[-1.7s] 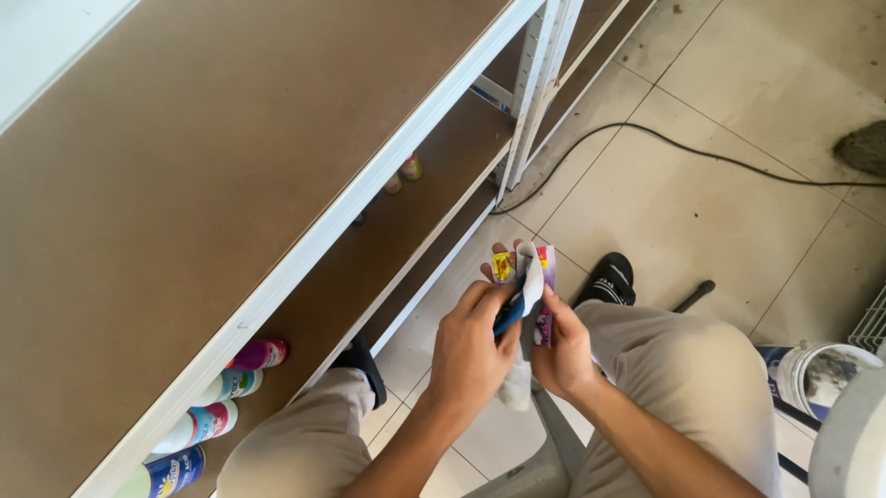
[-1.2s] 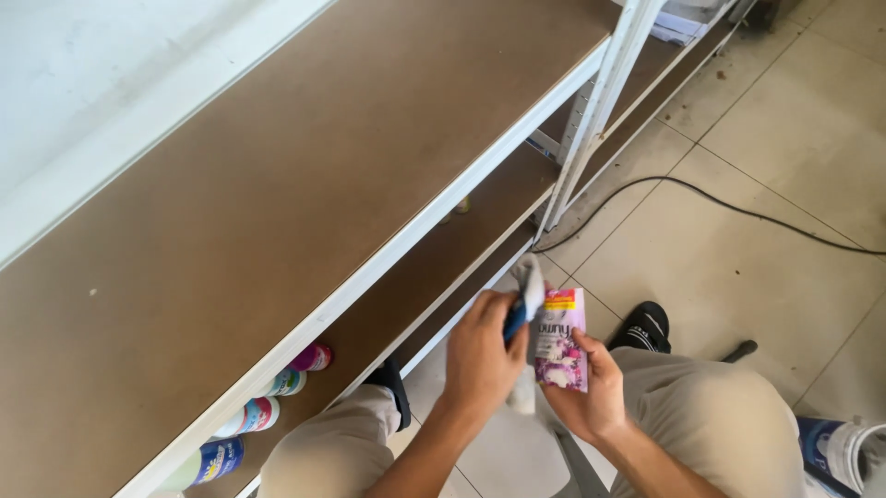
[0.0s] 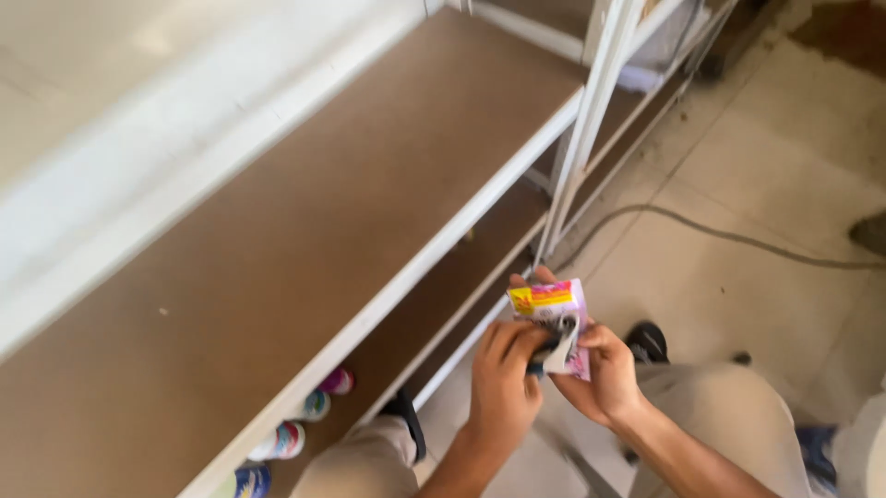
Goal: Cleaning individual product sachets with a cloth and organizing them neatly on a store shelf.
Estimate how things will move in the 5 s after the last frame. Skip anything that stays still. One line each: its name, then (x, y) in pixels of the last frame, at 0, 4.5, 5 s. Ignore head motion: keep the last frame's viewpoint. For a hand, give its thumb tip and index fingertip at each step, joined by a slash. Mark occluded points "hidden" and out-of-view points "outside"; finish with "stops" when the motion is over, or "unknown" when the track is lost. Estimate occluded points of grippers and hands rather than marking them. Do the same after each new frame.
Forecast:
right hand: (578, 346)/(539, 280) outside unknown

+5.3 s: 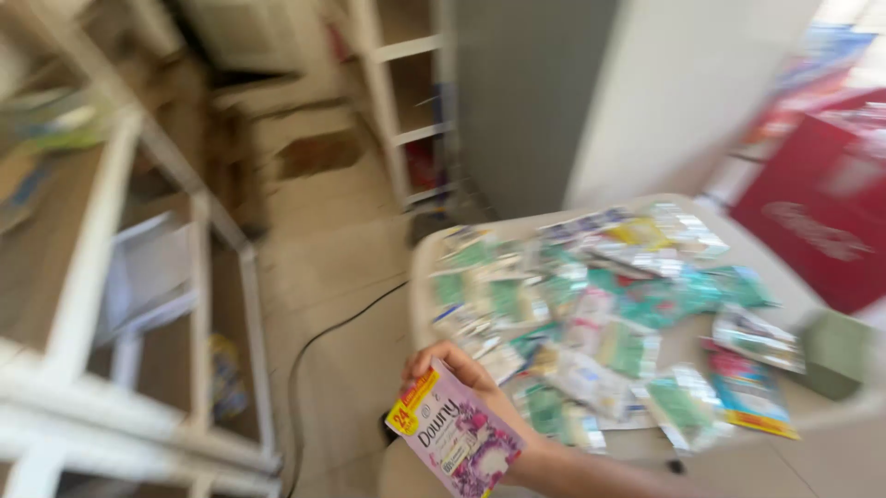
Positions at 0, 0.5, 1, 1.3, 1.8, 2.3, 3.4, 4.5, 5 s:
purple Downy sachet: (454, 432) outside outside outside outside outside outside outside outside
right hand: (431, 388)/(428, 370) outside outside outside outside outside outside outside outside

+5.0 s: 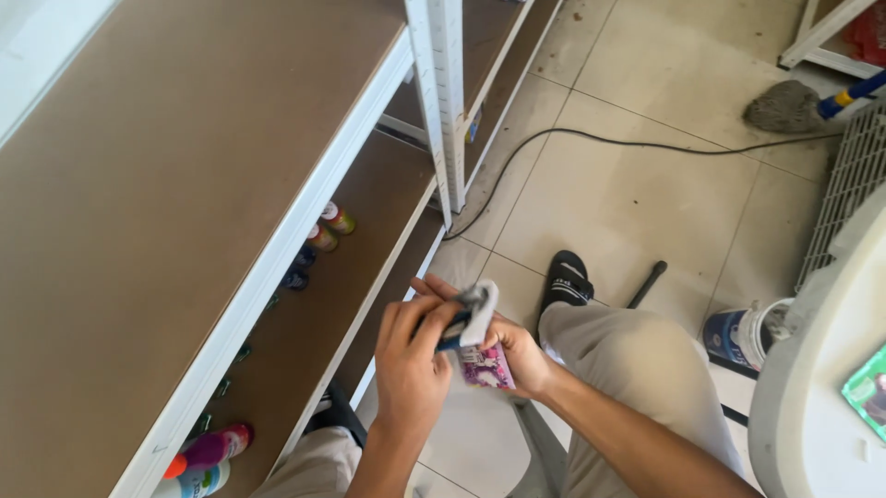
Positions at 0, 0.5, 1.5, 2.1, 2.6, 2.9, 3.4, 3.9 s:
grey, white and blue cloth: (469, 320) (462, 313) (443, 312) (414, 294) (481, 332) (486, 331) (461, 314) (424, 278)
purple Downy sachet: (485, 360) (465, 350) (474, 307) (452, 330) (447, 294) (452, 293) (482, 300) (458, 331)
left hand: (441, 344)/(456, 308) (421, 337)/(439, 304) (429, 318)/(432, 303) (418, 309)/(407, 288) (479, 335)/(465, 310) (481, 332)/(473, 309) (449, 324)/(450, 302) (418, 303)/(417, 278)
right hand: (478, 337)/(440, 297) (458, 338)/(445, 316) (476, 300)/(456, 282) (471, 302)/(439, 302) (485, 280)/(455, 289) (487, 277)/(462, 264) (495, 294)/(461, 271) (480, 337)/(448, 326)

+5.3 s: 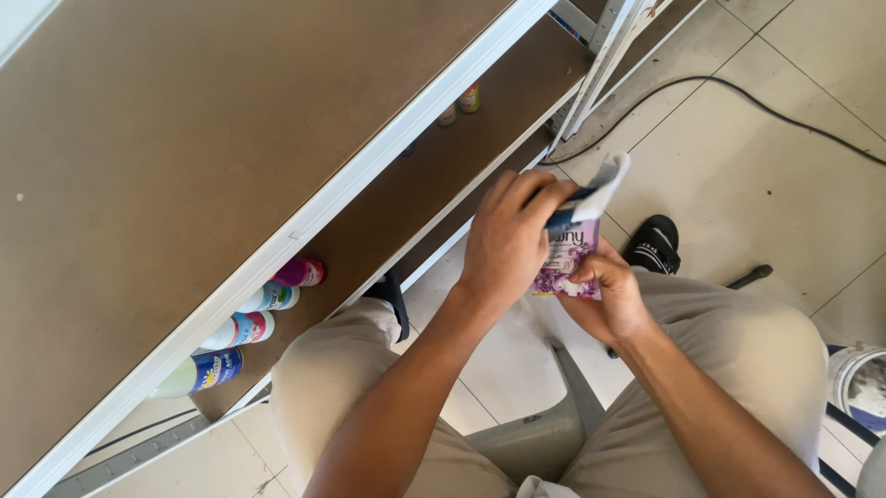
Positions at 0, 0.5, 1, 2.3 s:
grey, white and blue cloth: (587, 198) (578, 195) (608, 226) (503, 197)
purple Downy sachet: (568, 252) (560, 246) (561, 274) (578, 220)
left hand: (549, 213)/(572, 187) (538, 214)/(560, 194) (554, 221)/(580, 207) (509, 190)/(511, 190)
right hand: (576, 284)/(565, 245) (561, 274)/(553, 232) (552, 255)/(548, 245) (598, 215)/(586, 192)

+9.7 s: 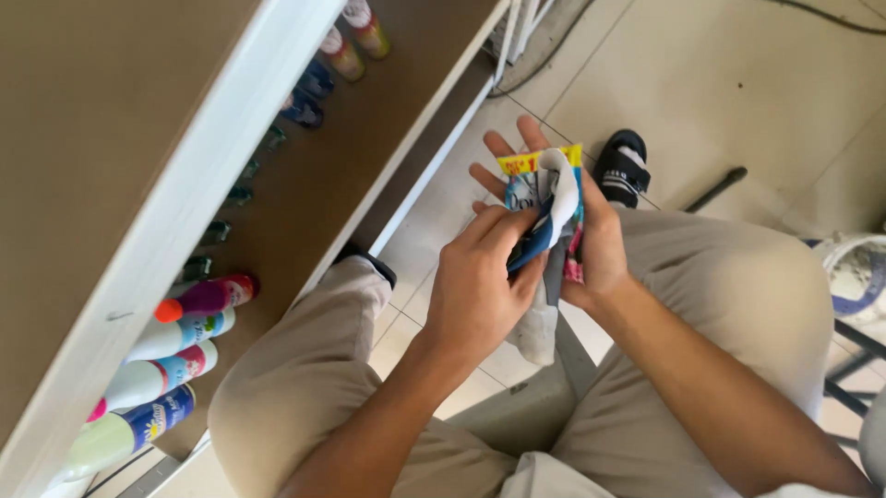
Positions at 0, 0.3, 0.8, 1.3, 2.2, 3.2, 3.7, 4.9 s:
grey, white and blue cloth: (548, 242) (524, 227) (559, 237) (594, 257) (546, 187) (570, 215) (546, 198) (516, 152)
blue and pink Downy sachet: (537, 194) (531, 188) (521, 179) (600, 174) (549, 219) (524, 274) (530, 244) (543, 224)
left hand: (547, 243)/(539, 211) (529, 213)/(516, 188) (560, 240)/(550, 210) (544, 261)/(577, 235) (486, 207)/(518, 173) (521, 217)/(535, 197) (489, 198)/(527, 185) (502, 202)/(505, 159)
right hand: (572, 155)/(526, 118) (543, 173)/(506, 198) (570, 184)/(531, 152) (682, 134)/(590, 80) (578, 188)/(541, 185) (524, 246)/(510, 248) (538, 229)/(525, 210) (572, 192)/(517, 180)

